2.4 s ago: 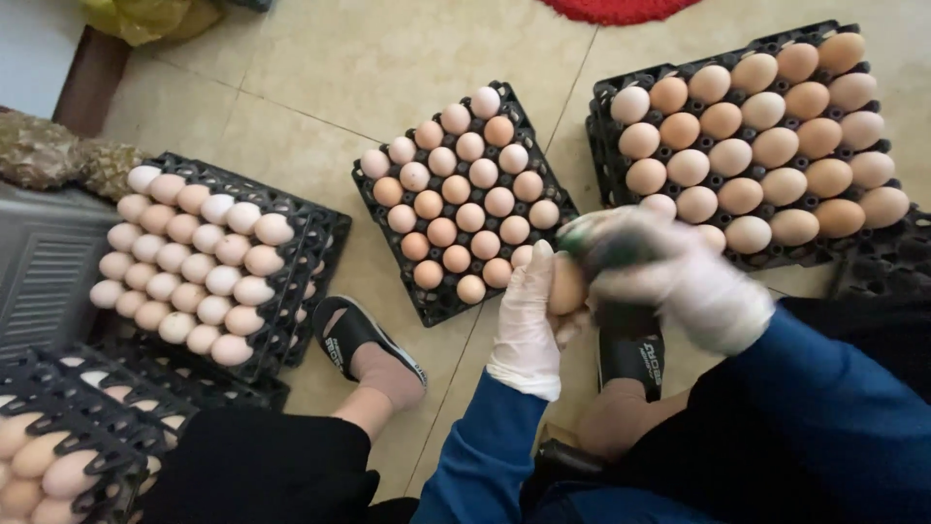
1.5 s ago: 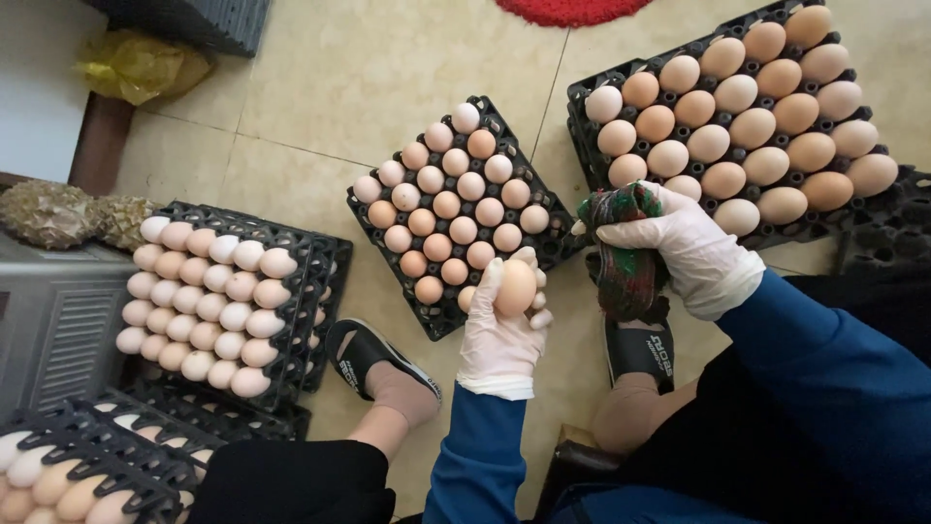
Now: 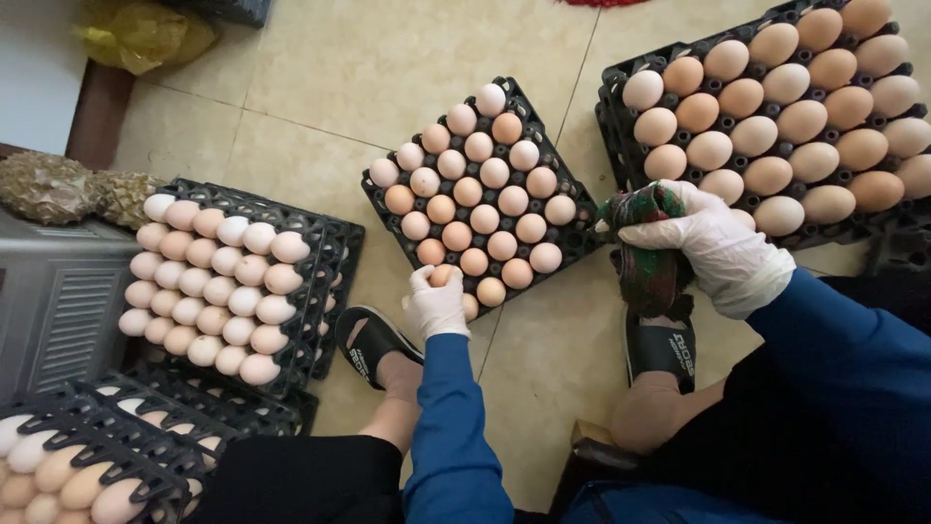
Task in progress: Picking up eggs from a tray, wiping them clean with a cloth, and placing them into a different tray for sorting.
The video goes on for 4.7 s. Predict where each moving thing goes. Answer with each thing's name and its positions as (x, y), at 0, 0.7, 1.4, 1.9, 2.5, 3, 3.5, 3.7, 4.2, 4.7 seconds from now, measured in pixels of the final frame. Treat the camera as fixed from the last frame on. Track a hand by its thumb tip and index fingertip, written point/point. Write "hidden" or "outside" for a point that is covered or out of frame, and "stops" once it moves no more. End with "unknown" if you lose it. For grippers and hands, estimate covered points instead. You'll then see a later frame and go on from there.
dark green patterned cloth: (647, 255) (652, 257) (642, 260) (633, 261) (627, 259) (629, 261) (638, 263) (640, 265) (633, 263) (633, 260)
brown egg: (444, 277) (474, 265) (459, 274) (430, 278) (437, 278) stops
pinkish-brown egg: (474, 262) (474, 262) (474, 262) (474, 262) (473, 257) (503, 254) (531, 266) (533, 281) (472, 271) (471, 259)
left hand: (462, 270)/(430, 273) (445, 254)/(473, 244) (431, 256)/(473, 255) (450, 260)/(419, 258) (485, 268)/(461, 254) (483, 248)/(472, 231) (489, 254)/(487, 230) (483, 250)/(516, 235) (462, 248)/(455, 230) (483, 255)/(458, 246)
right hand: (601, 235)/(616, 200) (606, 247)/(615, 215) (598, 258)/(606, 221) (592, 259)/(598, 222) (590, 256)/(595, 217) (589, 258)/(594, 219) (597, 262)/(601, 218) (598, 258)/(603, 217) (589, 262)/(596, 219) (581, 264)/(589, 223)

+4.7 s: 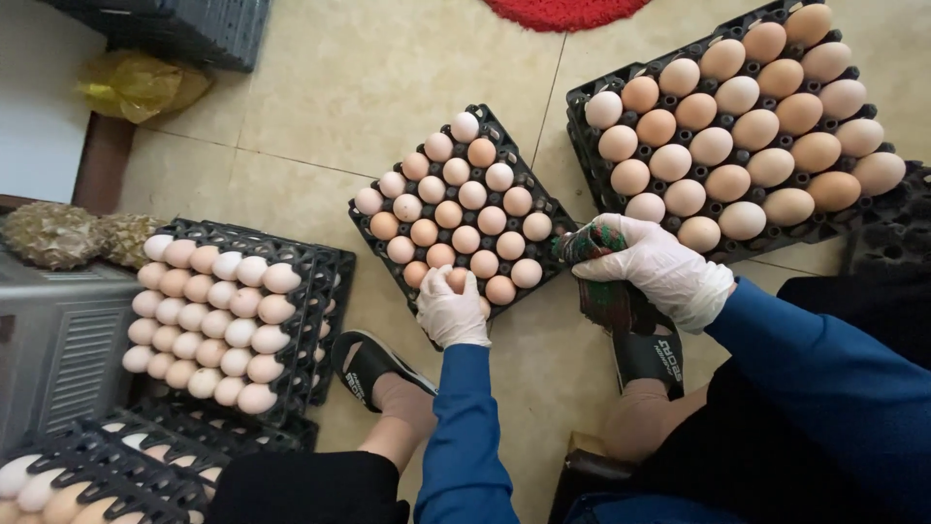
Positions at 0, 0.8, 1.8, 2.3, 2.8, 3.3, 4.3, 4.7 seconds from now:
dark green patterned cloth: (604, 277) (608, 270) (598, 305) (619, 293) (621, 266) stops
pinkish egg: (484, 263) (484, 263) (557, 303) (577, 308) (543, 294) (527, 301) (526, 298) (517, 296)
left hand: (472, 276)/(446, 268) (490, 267)/(468, 268) (563, 300)/(533, 275) (553, 288)/(546, 270) (509, 277)/(526, 271) (492, 274)/(526, 255) (483, 266)/(539, 263) (471, 274)/(522, 256)
right hand: (553, 284)/(560, 242) (564, 278)/(568, 234) (549, 310)/(547, 263) (566, 278)/(565, 240) (583, 260)/(588, 221) (582, 273)/(582, 226) (592, 264)/(590, 219) (593, 266)/(591, 221)

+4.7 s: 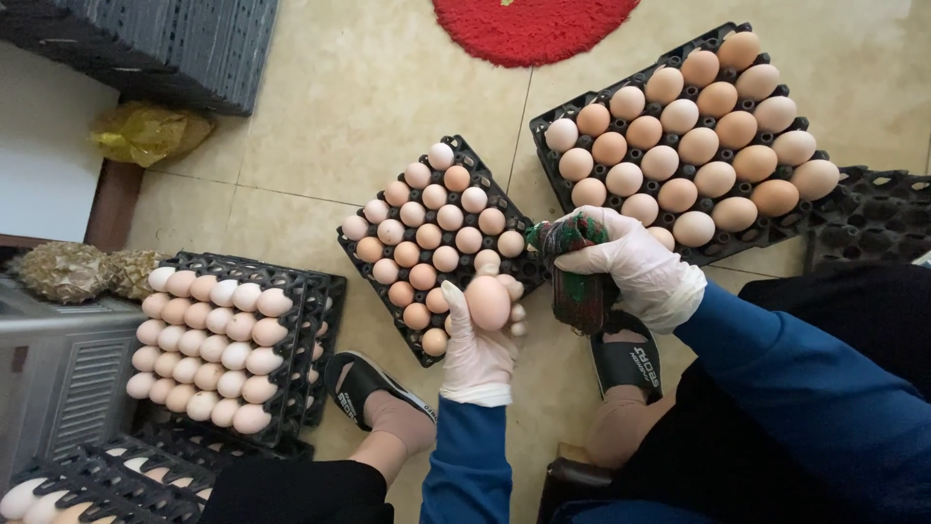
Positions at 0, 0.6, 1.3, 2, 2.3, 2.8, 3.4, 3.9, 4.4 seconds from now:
dark green patterned cloth: (577, 272) (575, 272) (573, 271) (573, 273) (575, 289) (574, 283) (575, 284) (572, 287) (565, 294)
pinkish egg: (487, 303) (447, 286) (454, 286) (463, 285) stops
light beige egg: (487, 259) (487, 259) (491, 259) (505, 274) (500, 293) (492, 303) (499, 300) stops
left hand: (445, 285)/(495, 268) (465, 273)/(438, 264) (505, 272)/(486, 266) (534, 299)/(521, 264) (478, 283)/(490, 259) (464, 282)/(493, 265) (488, 287)/(495, 258) (479, 284)/(495, 265) (482, 283)/(504, 272)
right hand: (550, 270)/(548, 231) (538, 269)/(540, 230) (539, 272)/(542, 232) (539, 268)/(539, 229) (540, 286)/(535, 246) (543, 282)/(543, 238) (544, 282)/(541, 241) (541, 292)/(537, 251) (518, 305)/(519, 264)

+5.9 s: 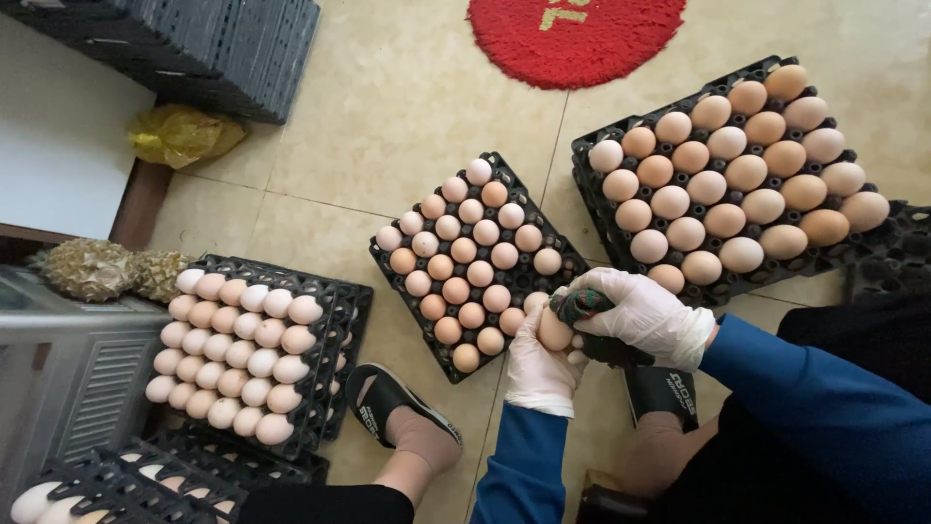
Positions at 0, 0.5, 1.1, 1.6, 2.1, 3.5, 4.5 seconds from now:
dark green patterned cloth: (594, 323) (594, 321) (597, 321) (596, 321) (594, 322) (608, 300) (629, 283)
left hand: (542, 297)/(560, 303) (543, 299)/(560, 301) (543, 294)/(563, 302) (544, 296)/(563, 306) (547, 299)/(564, 310) (540, 286)/(565, 274) (520, 286)/(555, 279)
right hand: (568, 329)/(558, 291) (566, 327)/(558, 288) (567, 327)/(558, 285) (572, 323)/(562, 286) (573, 326)/(562, 288) (575, 299)/(573, 265) (605, 272)/(608, 239)

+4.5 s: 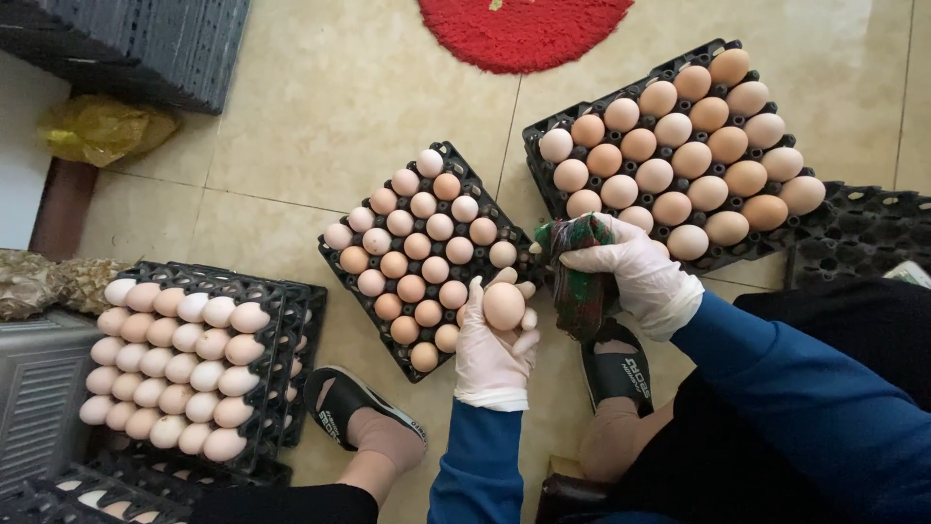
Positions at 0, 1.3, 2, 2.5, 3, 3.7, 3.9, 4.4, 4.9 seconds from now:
dark green patterned cloth: (579, 277) (608, 268) (591, 277) (567, 297) (566, 319) (583, 279) (580, 281) (586, 272) (594, 267)
light beige egg: (503, 306) (531, 328) (480, 318) (491, 325) (530, 344) (373, 332) (420, 313) (485, 273) hidden
left hand: (474, 281)/(510, 272) (483, 276)/(556, 323) (455, 295)/(476, 284) (455, 296)/(501, 306) (501, 288)/(535, 297) (376, 317)/(359, 309) (435, 297)/(401, 295) (500, 269)/(485, 256) (509, 260)/(499, 266)
right hand: (554, 267)/(558, 232) (559, 251)/(566, 224) (558, 262)/(562, 234) (525, 308)/(517, 260) (502, 320)/(505, 287) (538, 261)/(549, 236) (536, 268)/(548, 241) (542, 258)/(553, 226) (553, 253)/(565, 224)

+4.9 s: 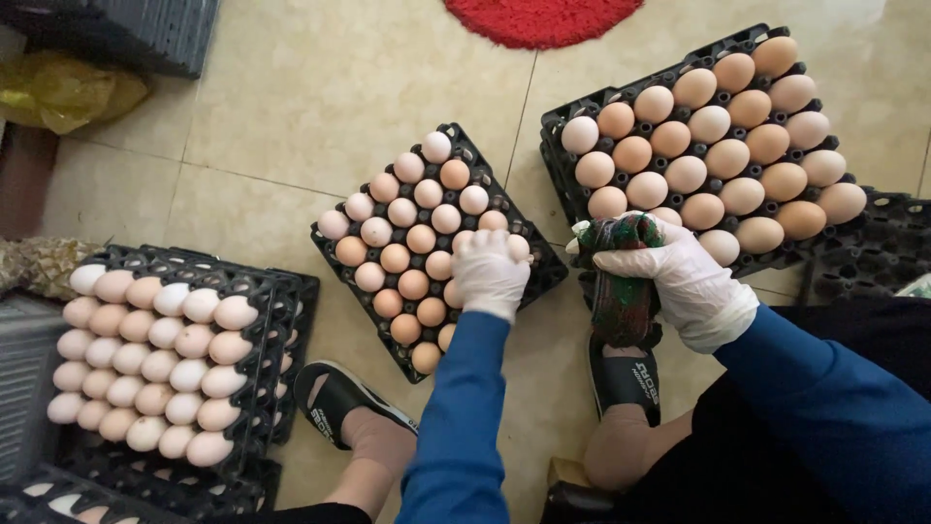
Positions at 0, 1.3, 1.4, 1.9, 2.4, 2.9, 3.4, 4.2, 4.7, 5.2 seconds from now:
dark green patterned cloth: (621, 279) (596, 328) (615, 328) (616, 321) (626, 305) (620, 313) (619, 321) (607, 329) (617, 333) (602, 332)
pale cream egg: (515, 249) (557, 335) (571, 339) (581, 342) (565, 334) (578, 336) (583, 339) (581, 348) (566, 345) (557, 337)
left hand: (515, 256)/(503, 262) (518, 301)/(515, 300) (534, 307)/(528, 301) (541, 313)/(542, 301) (523, 304)/(523, 277) (523, 302)/(544, 307) (529, 298)/(555, 302) (530, 294)/(571, 294) (518, 306)/(557, 323) (508, 295)/(532, 301)
right hand: (577, 262)/(590, 229) (540, 328)/(535, 280) (541, 316)/(542, 272) (541, 301)/(548, 251) (571, 298)/(565, 236) (563, 298)/(563, 257) (555, 313)/(556, 268) (552, 334)/(547, 287) (557, 344)/(543, 282) (562, 336)/(553, 296)

